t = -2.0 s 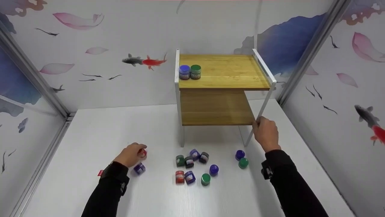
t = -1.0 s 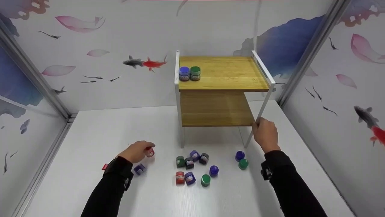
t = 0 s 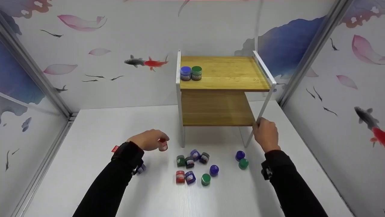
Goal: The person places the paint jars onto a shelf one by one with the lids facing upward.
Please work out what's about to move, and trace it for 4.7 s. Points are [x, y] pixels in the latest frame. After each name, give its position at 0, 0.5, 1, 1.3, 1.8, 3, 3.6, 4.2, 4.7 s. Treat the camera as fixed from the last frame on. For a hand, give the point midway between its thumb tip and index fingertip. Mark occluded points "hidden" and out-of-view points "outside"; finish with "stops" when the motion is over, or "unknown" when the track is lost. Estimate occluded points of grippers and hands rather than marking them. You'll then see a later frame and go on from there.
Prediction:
red paint jar: [162, 145] [174, 140] [187, 135] [192, 132] [197, 121] [213, 91] [208, 73] stops
left hand: [170, 144] [182, 141] [195, 137] [200, 134] [205, 123] [221, 93] [215, 75] [214, 73] [211, 74]

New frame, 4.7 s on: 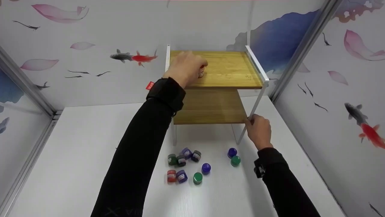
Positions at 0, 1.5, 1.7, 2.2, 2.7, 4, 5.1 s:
purple paint jar: hidden hidden [131, 173] [131, 173] [131, 173] [131, 171] [136, 164]
left hand: [202, 71] [203, 93] [201, 99] [193, 118] [178, 142] [140, 166] [141, 164]

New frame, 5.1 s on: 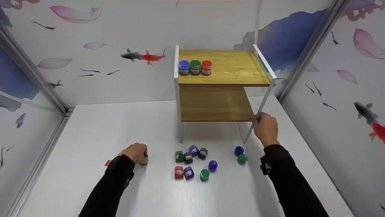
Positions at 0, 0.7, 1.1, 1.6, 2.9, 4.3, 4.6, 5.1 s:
purple paint jar: [144, 159] [149, 157] [151, 156] [155, 155] [173, 147] [200, 127] [207, 123] [216, 108]
left hand: [149, 160] [156, 159] [158, 157] [164, 156] [181, 149] [207, 130] [214, 127] [221, 112]

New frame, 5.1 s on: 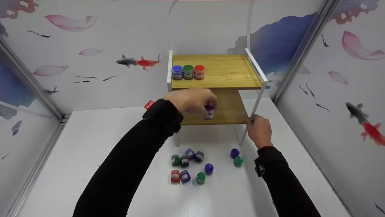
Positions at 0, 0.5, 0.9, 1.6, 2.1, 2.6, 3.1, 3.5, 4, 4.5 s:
purple paint jar: [208, 112] [216, 94] [213, 80] [213, 75] [213, 75] [212, 74] stops
left hand: [214, 115] [223, 95] [217, 81] [217, 74] [217, 73] [223, 78] [225, 101] [209, 119] [186, 133] [178, 123]

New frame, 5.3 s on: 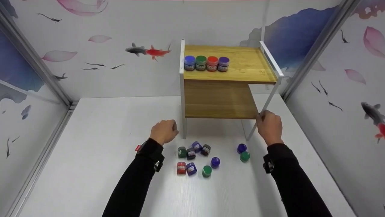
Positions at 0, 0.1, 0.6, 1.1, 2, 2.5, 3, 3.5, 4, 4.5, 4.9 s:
green paint jar: [182, 152] [182, 152] [182, 152] [183, 152] [179, 145] [180, 147] [180, 145] [180, 143] [180, 142] [185, 141] [191, 138]
left hand: [180, 132] [179, 136] [184, 149] [187, 149] [186, 149] [187, 146] [187, 144] [187, 141] [187, 141] [191, 140] [198, 137]

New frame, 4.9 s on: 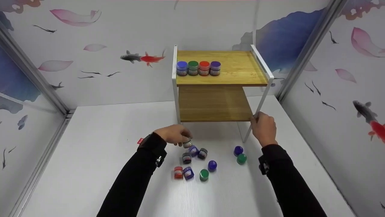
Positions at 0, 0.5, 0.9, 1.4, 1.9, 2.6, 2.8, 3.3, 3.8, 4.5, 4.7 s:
green paint jar: [186, 142] [194, 136] [203, 131] [216, 118] [226, 92] [229, 72] [230, 70] [230, 68] [229, 68] [226, 68] [226, 68]
left hand: [194, 141] [202, 136] [209, 130] [222, 118] [234, 90] [236, 70] [237, 69] [236, 68] [235, 67] [233, 84] [227, 96]

